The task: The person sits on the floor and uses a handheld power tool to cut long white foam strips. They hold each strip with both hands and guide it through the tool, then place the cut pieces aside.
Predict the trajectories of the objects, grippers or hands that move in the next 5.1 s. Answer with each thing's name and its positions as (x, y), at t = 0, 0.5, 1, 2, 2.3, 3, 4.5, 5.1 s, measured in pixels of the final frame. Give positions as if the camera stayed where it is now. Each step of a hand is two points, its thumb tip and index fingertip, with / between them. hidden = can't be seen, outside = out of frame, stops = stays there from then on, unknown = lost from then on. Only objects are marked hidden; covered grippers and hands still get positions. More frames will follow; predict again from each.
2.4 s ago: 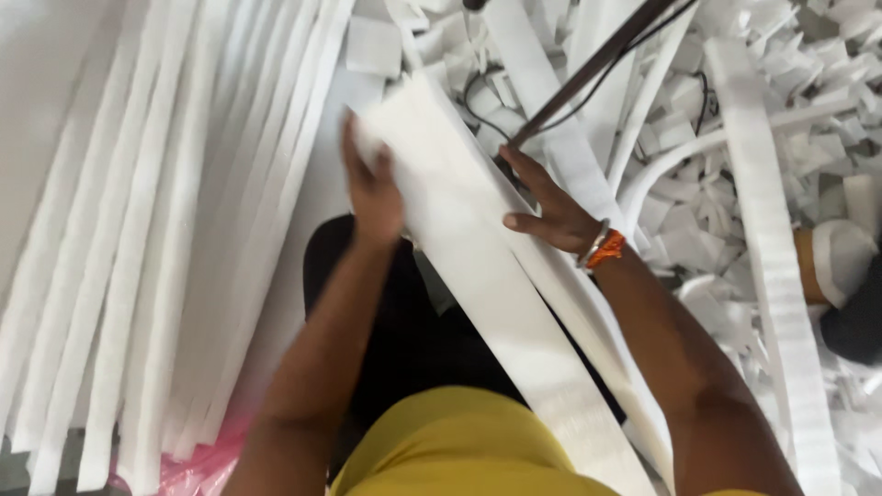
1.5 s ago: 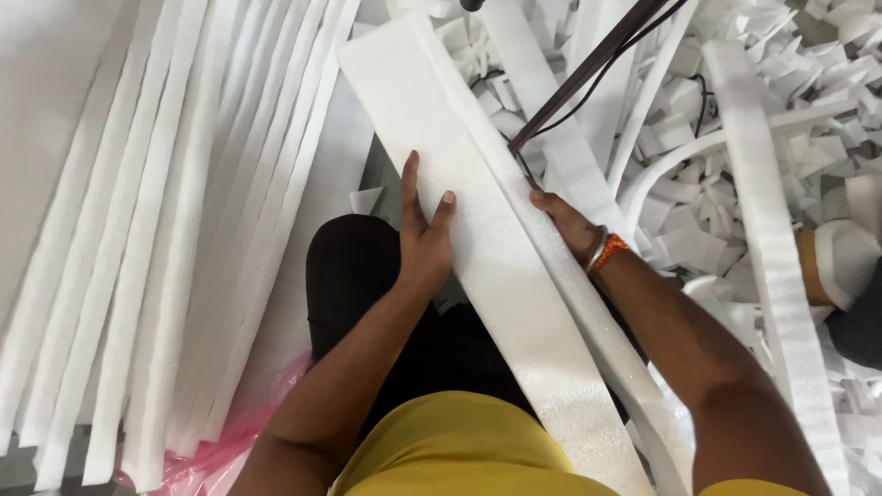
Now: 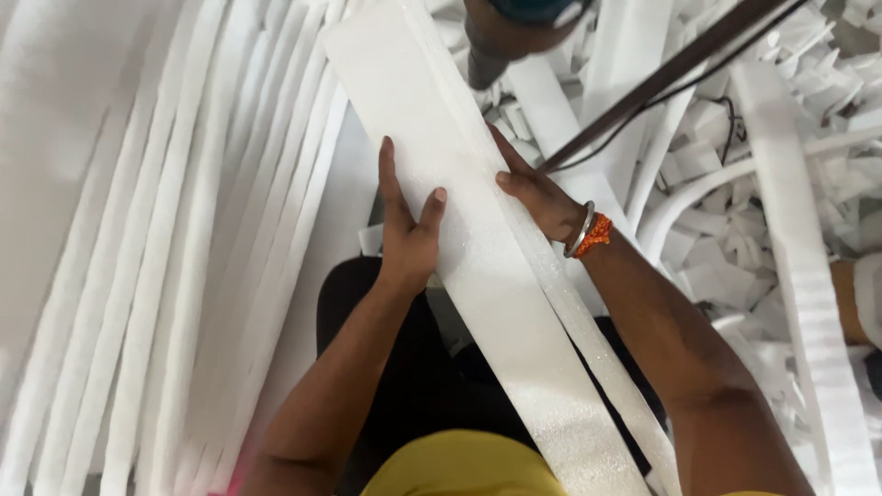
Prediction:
long white foam strip with narrow edge strip: (485, 241) (501, 315) (495, 317) (483, 242) (485, 216) (494, 303) (498, 338) (488, 308)
left hand: (443, 192)/(388, 138) (448, 251)/(405, 201) (447, 264)/(400, 220) (428, 203)/(386, 154) (421, 164)/(377, 112) (461, 283)/(425, 233) (431, 274)/(386, 227) (456, 291)/(405, 239)
right hand: (496, 178)/(488, 127) (502, 242)/(492, 184) (523, 286)/(497, 223) (516, 179)/(495, 169) (514, 154)/(508, 118) (505, 289)/(501, 211) (581, 396)/(560, 301) (554, 296)/(523, 247)

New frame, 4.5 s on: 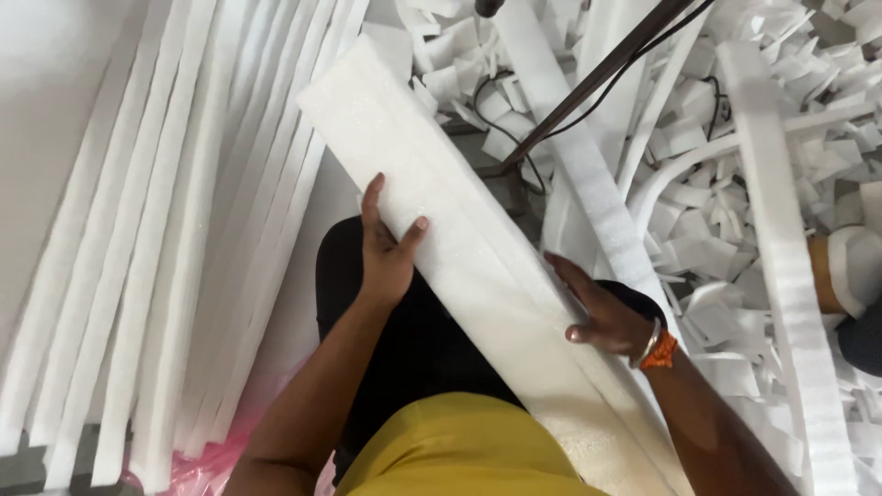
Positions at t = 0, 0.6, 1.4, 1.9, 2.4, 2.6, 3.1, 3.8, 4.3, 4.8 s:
long white foam strip with narrow edge strip: (489, 282) (480, 252) (479, 221) (475, 140) (476, 207) (475, 223) (485, 235) (473, 219) (476, 154) (488, 191)
left hand: (427, 218)/(384, 175) (450, 232)/(402, 183) (436, 196)/(406, 155) (420, 90)/(386, 35) (434, 176)/(406, 132) (429, 193)/(403, 151) (458, 215)/(409, 163) (434, 194)/(394, 147) (413, 89)/(382, 39) (456, 150)/(410, 99)
right hand: (566, 334)/(550, 252) (543, 237)/(515, 200) (517, 180)/(497, 192) (510, 75)/(503, 54) (493, 199)/(489, 122) (506, 188)/(486, 137) (523, 219)/(507, 179) (503, 181)/(495, 155) (525, 56)/(499, 54) (533, 139)/(512, 87)

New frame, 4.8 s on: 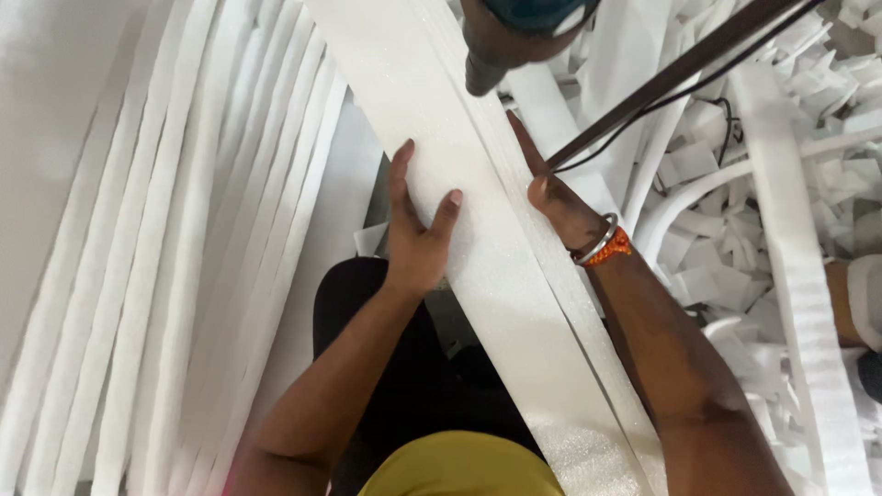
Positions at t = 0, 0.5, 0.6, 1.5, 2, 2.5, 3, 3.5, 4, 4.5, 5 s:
long white foam strip with narrow edge strip: (493, 234) (494, 293) (493, 298) (476, 281) (476, 286) (479, 289) (478, 299) (481, 284) (481, 253) (482, 200) (472, 259)
left hand: (460, 194)/(411, 142) (480, 298)/(440, 246) (487, 319)/(446, 267) (434, 237)/(402, 218) (421, 236)/(399, 221) (400, 180)/(360, 165) (433, 265)/(369, 231) (437, 260)/(377, 222) (427, 213)/(376, 167) (401, 120)/(349, 57) (424, 225)/(377, 174)
right hand: (540, 185)/(516, 124) (510, 319)/(509, 221) (521, 335)/(514, 238) (478, 294)/(484, 193) (516, 287)/(506, 213) (554, 326)/(534, 256) (525, 287)/(496, 228) (514, 255)/(496, 209) (509, 192)/(486, 175) (501, 99)/(480, 104) (488, 218)/(481, 173)

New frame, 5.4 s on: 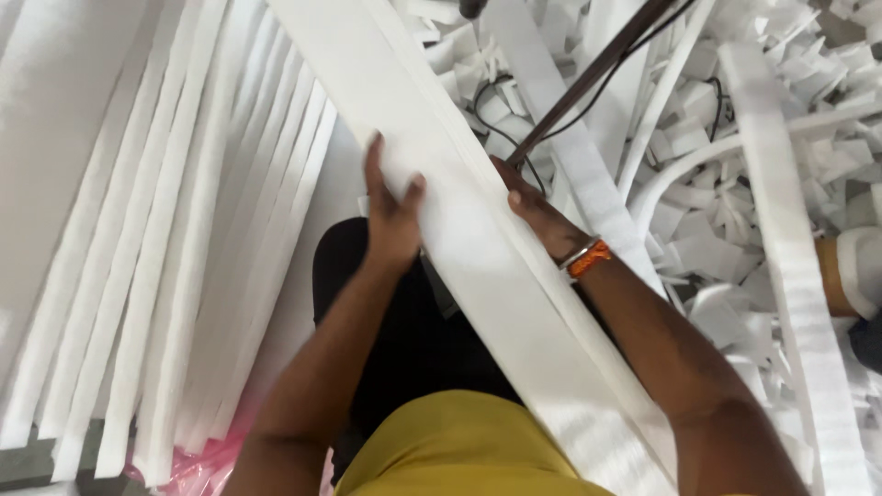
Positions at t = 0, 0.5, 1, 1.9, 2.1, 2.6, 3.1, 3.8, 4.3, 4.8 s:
long white foam strip with narrow edge strip: (469, 220) (483, 230) (479, 218) (483, 152) (480, 166) (482, 221) (487, 230) (483, 218) (488, 147) (473, 174)
left hand: (421, 174)/(376, 126) (456, 221)/(426, 176) (439, 193)/(416, 165) (413, 77)/(406, 45) (422, 116)/(412, 83) (433, 192)/(425, 170) (440, 178)/(379, 135) (411, 171)/(410, 155) (388, 57)/(403, 50) (397, 112)/(379, 115)
right hand: (511, 197)/(481, 158) (529, 222)/(499, 181) (490, 169)/(482, 129) (519, 54)/(494, 48) (513, 94)/(493, 64) (488, 172)/(476, 141) (528, 203)/(512, 184) (513, 172)/(498, 152) (516, 69)/(502, 59) (507, 125)/(492, 88)

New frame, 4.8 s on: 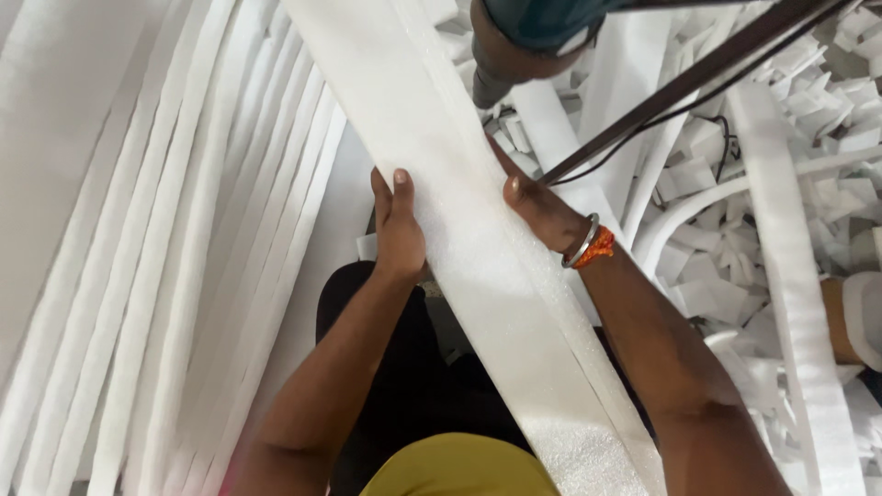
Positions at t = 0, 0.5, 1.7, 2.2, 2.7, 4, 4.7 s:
long white foam strip with narrow edge strip: (480, 227) (465, 283) (483, 275) (496, 208) (482, 260) (493, 265) (496, 224)
left hand: (401, 168)/(382, 164) (420, 273)/(403, 254) (416, 212)/(400, 192) (408, 112)/(393, 97) (420, 193)/(396, 167) (420, 204)/(397, 177) (415, 154)/(385, 127)
right hand: (515, 183)/(497, 139) (501, 287)/(486, 238) (522, 224)/(497, 186) (526, 136)/(508, 124) (498, 232)/(490, 166) (522, 205)/(511, 172) (522, 168)/(508, 144)

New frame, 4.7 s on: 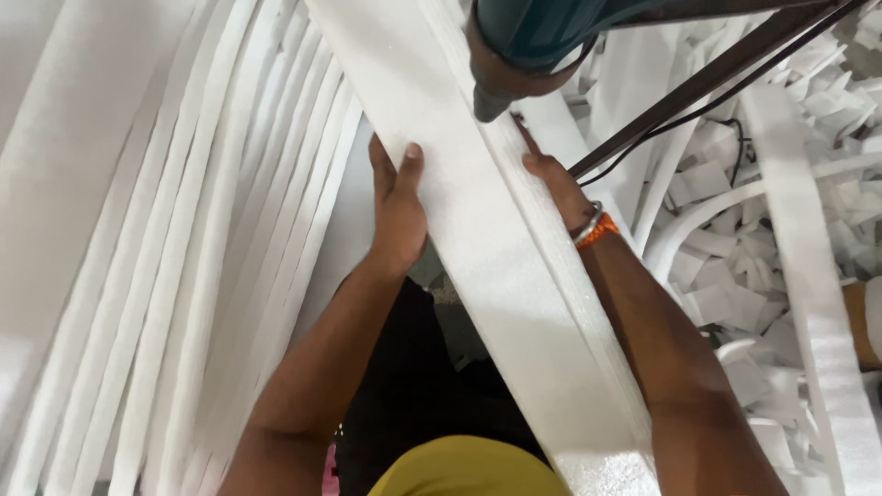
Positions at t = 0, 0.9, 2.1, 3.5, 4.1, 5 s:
long white foam strip with narrow edge strip: (496, 214) (492, 293) (485, 208) (483, 300) (476, 215) (473, 308)
left hand: (415, 145)/(388, 121) (439, 260)/(413, 233) (396, 137)/(381, 119) (433, 275)/(419, 240) (365, 97)/(362, 105) (420, 266)/(406, 242)
right hand: (521, 159)/(509, 138) (501, 265)/(492, 200) (510, 144)/(489, 149) (503, 248)/(477, 211) (533, 120)/(469, 103) (521, 310)/(486, 237)

